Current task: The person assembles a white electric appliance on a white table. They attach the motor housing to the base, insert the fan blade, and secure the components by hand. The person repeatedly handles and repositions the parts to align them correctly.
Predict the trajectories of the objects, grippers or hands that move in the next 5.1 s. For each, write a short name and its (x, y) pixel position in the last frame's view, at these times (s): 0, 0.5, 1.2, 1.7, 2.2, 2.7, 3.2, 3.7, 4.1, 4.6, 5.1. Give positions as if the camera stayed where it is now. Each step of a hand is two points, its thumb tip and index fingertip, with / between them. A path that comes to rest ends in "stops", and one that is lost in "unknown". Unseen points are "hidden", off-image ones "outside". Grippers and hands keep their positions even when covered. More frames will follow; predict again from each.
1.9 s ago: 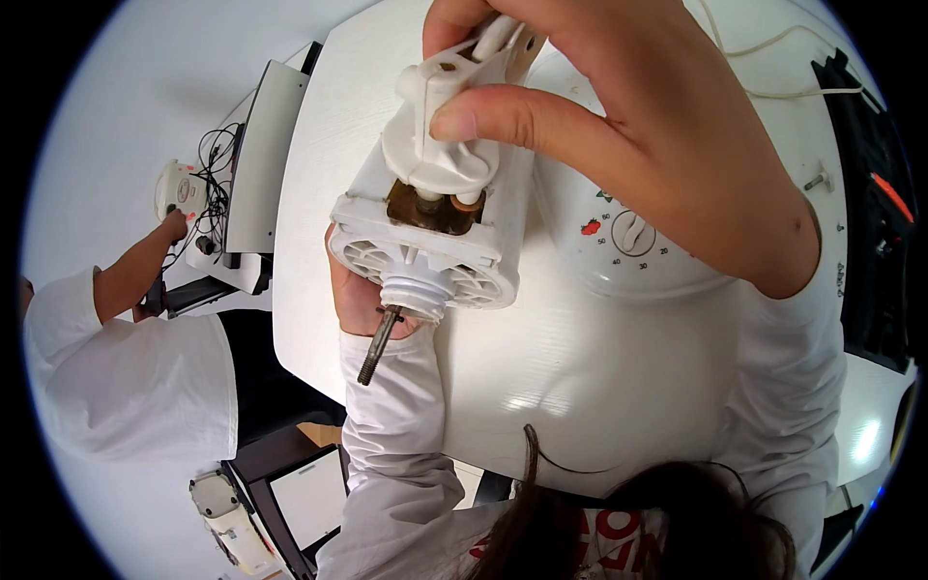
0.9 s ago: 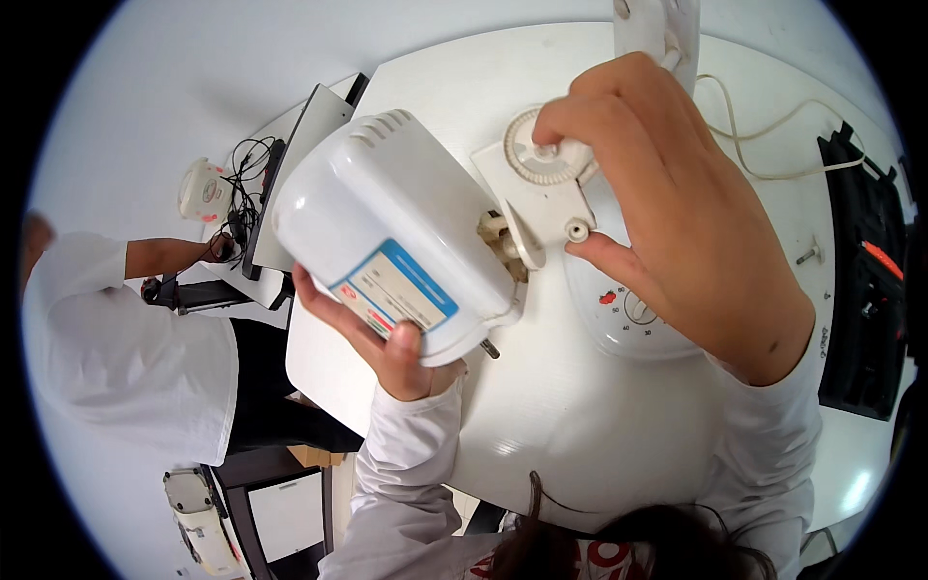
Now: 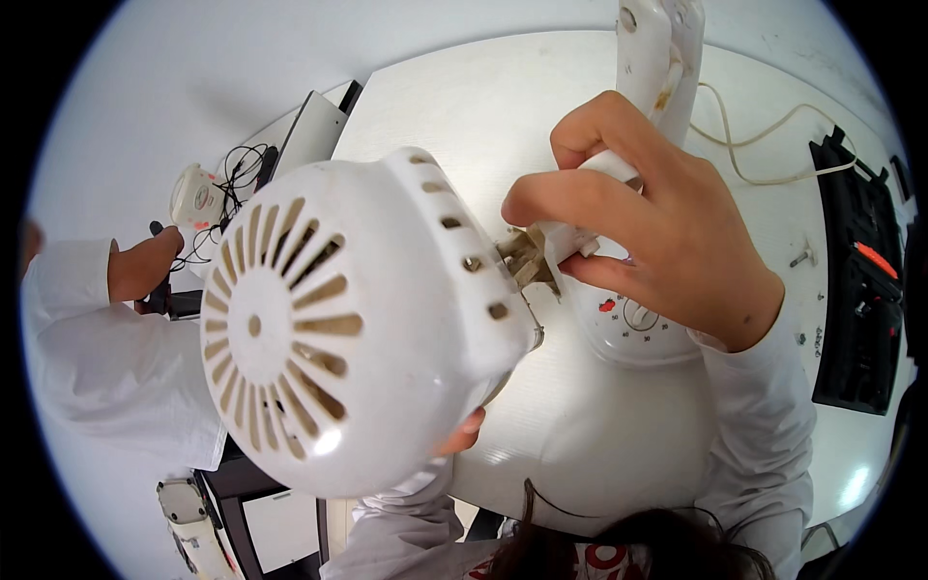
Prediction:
white fan motor housing: (370, 312) (444, 310) (500, 331) (479, 314) (448, 252) (467, 234) (487, 237) (493, 255) (485, 272) (491, 278) (514, 270)
left hand: (438, 447)/(301, 349) (358, 443)/(330, 303) (418, 442)/(361, 313) (415, 436)/(350, 306) (509, 353)/(331, 326) (455, 285)/(387, 233) (420, 255)/(461, 233) (413, 256)/(474, 239) (391, 263)/(468, 229) (390, 285)/(476, 252) (471, 302)/(522, 286)
right hand: (576, 258)/(537, 217) (573, 214)/(544, 202) (616, 382)/(543, 179) (550, 460)/(486, 187) (581, 303)/(549, 102) (599, 258)/(558, 185) (587, 265)/(556, 214) (573, 273)/(555, 202) (556, 235)/(530, 145) (567, 195)/(531, 134) (590, 185)/(548, 155)

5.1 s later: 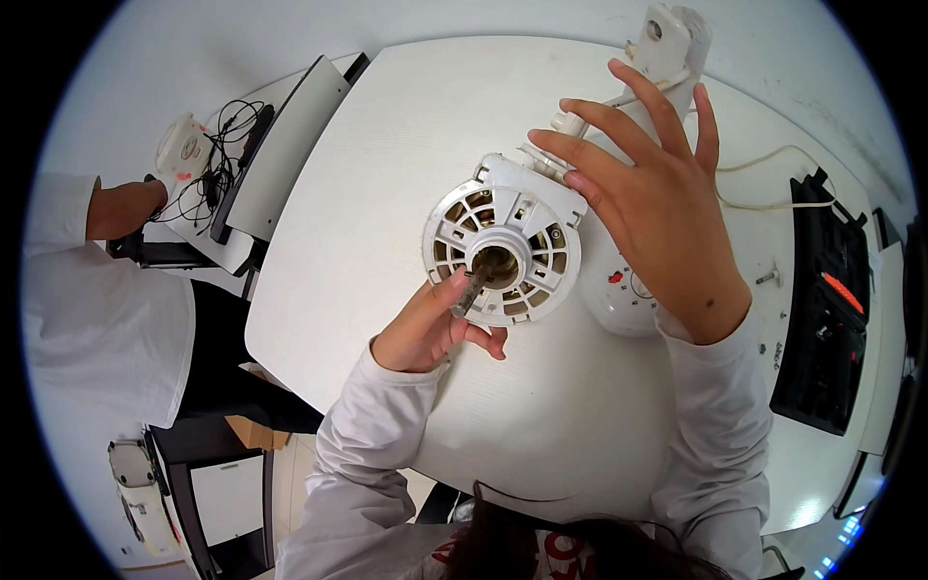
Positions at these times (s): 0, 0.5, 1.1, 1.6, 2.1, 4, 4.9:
white fan motor housing: (503, 242) (510, 239) (520, 239) (523, 253) (522, 250) (548, 288) (530, 229)
left hand: (458, 267)/(504, 263) (470, 289)/(494, 254) (517, 304)/(437, 200) (525, 308)/(486, 259) (528, 302)/(465, 266) (522, 337)/(515, 314) (440, 229)/(438, 180)
right hand: (585, 174)/(552, 142) (596, 171)/(564, 138) (607, 168)/(579, 144) (613, 177)/(582, 153) (616, 179)/(582, 153) (648, 200)/(605, 171) (626, 187)/(582, 126)

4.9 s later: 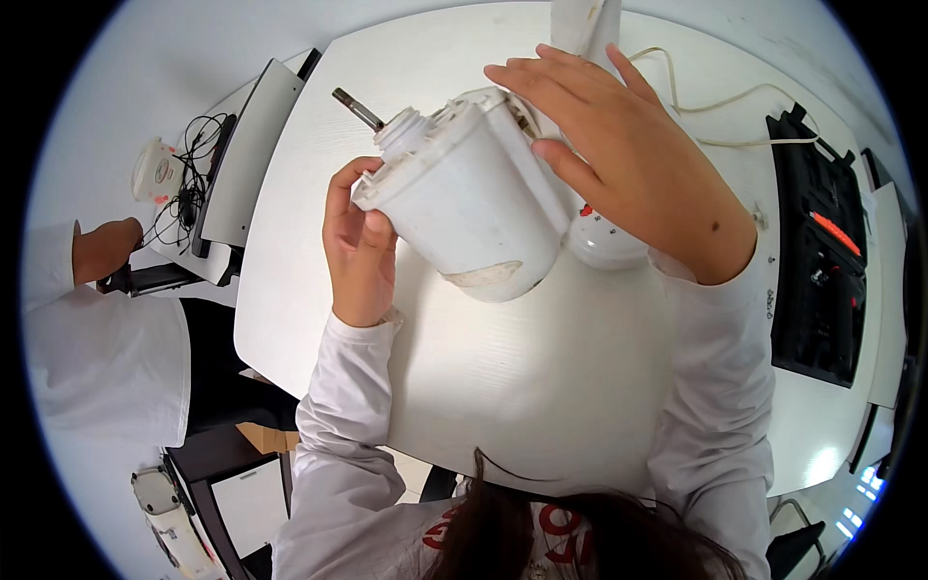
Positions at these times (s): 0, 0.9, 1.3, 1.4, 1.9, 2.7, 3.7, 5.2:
white fan motor housing: (467, 196) (413, 201) (454, 190) (451, 207) (521, 211) (518, 302) (530, 103) (554, 86)
left hand: (372, 210)/(377, 161) (345, 194)/(391, 164) (356, 189)/(417, 176) (356, 186)/(426, 173) (402, 176)/(468, 164) (510, 210)/(575, 202) (333, 172)/(382, 104) (272, 72)/(300, 104)
right hand: (565, 138)/(504, 81) (500, 232)/(464, 112) (495, 310)/(415, 85) (483, 303)/(405, 70) (554, 391)/outside (523, 502)/(510, 178) (877, 368)/outside unknown

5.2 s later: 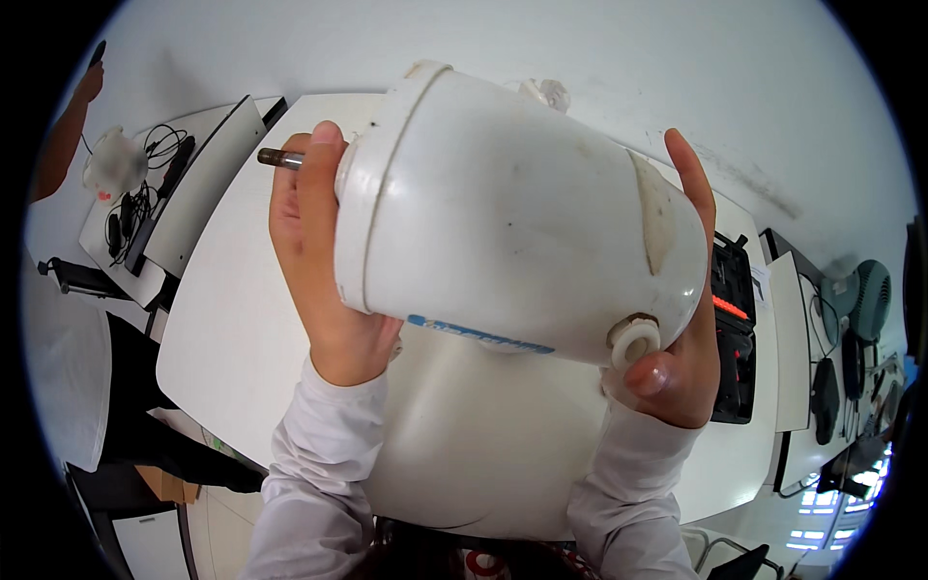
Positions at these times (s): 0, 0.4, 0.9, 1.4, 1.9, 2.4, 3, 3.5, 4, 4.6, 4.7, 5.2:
white fan motor housing: (515, 217) (518, 209) (522, 215) (508, 204) (531, 212) (541, 211) (534, 208) (492, 206) (489, 207) (510, 214) (504, 208) (494, 204)
left hand: (327, 142)/(334, 173) (330, 136)/(333, 151) (326, 144)/(322, 134) (298, 160)/(287, 129) (282, 171)/(313, 217) (304, 157)/(318, 229) (300, 159)/(318, 230) (274, 144)/(305, 195) (277, 131)/(306, 185) (303, 126)/(320, 190) (288, 128)/(312, 189) (287, 121)/(306, 187)
right hand: (681, 391)/(650, 155) (701, 264)/(640, 150) (704, 363)/(735, 141) (732, 421)/(737, 160) (722, 377)/(761, 193) (716, 352)/(745, 198) (715, 355)/(735, 198) (524, 409)/(627, 299) (563, 380)/(599, 311) (540, 353)/(653, 311) (547, 345)/(644, 313) (538, 371)/(602, 331)

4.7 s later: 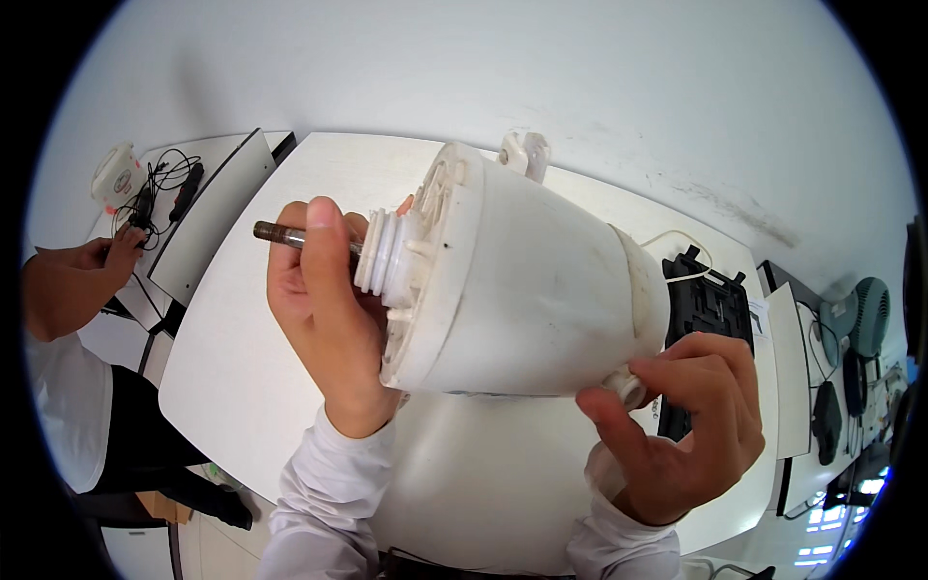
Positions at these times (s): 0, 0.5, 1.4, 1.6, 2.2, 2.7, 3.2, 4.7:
white fan motor housing: (519, 283) (510, 280) (507, 300) (526, 305) (542, 359) (468, 410) (427, 402) (415, 252)
white fan base with cartoon print: (523, 154) (523, 154) (523, 154) (523, 154) (523, 154) (523, 154) (523, 154) (507, 329)
left hand: (313, 194)/(335, 253) (312, 187)/(329, 251) (352, 209)/(366, 266) (412, 227)/(404, 288) (501, 295)/(478, 316) (470, 391)/(433, 396) (411, 404)/(383, 396) (320, 194)/(349, 173)
right hand: (554, 402)/(643, 373) (546, 425)/(605, 391) (577, 435)/(658, 373) (593, 451)/(649, 411) (542, 466)/(575, 455) (482, 517)/(474, 481) (547, 395)/(557, 341) (502, 381)/(497, 302)

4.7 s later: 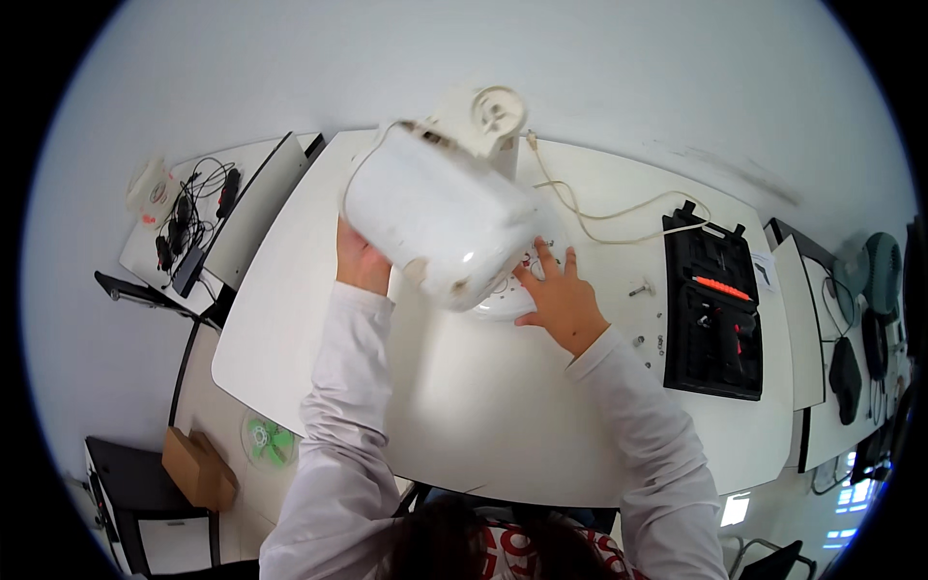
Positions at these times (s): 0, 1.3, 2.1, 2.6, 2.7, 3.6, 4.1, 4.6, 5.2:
white fan motor housing: (438, 215) (429, 274) (404, 288) (440, 286) (448, 285) (416, 287) (426, 282) (424, 277) (424, 269)
white fan base with cartoon print: (515, 268) (484, 138) (516, 250) (530, 243) (532, 238) (557, 243) stops
left hand: (360, 174)/(381, 157) (386, 209)/(408, 199) (361, 227)/(380, 230) (383, 248)/(401, 248) (391, 251)/(408, 250) (362, 254)/(381, 244) (378, 249)/(396, 241) (376, 249)/(396, 242) (366, 258)/(382, 249)
right hand: (521, 326)/(511, 257) (455, 195)/(485, 153) (490, 170)/(513, 135) (495, 163)/(518, 128) (494, 161)/(519, 127) (774, 530)/(751, 515) (763, 577)/outside outside outside

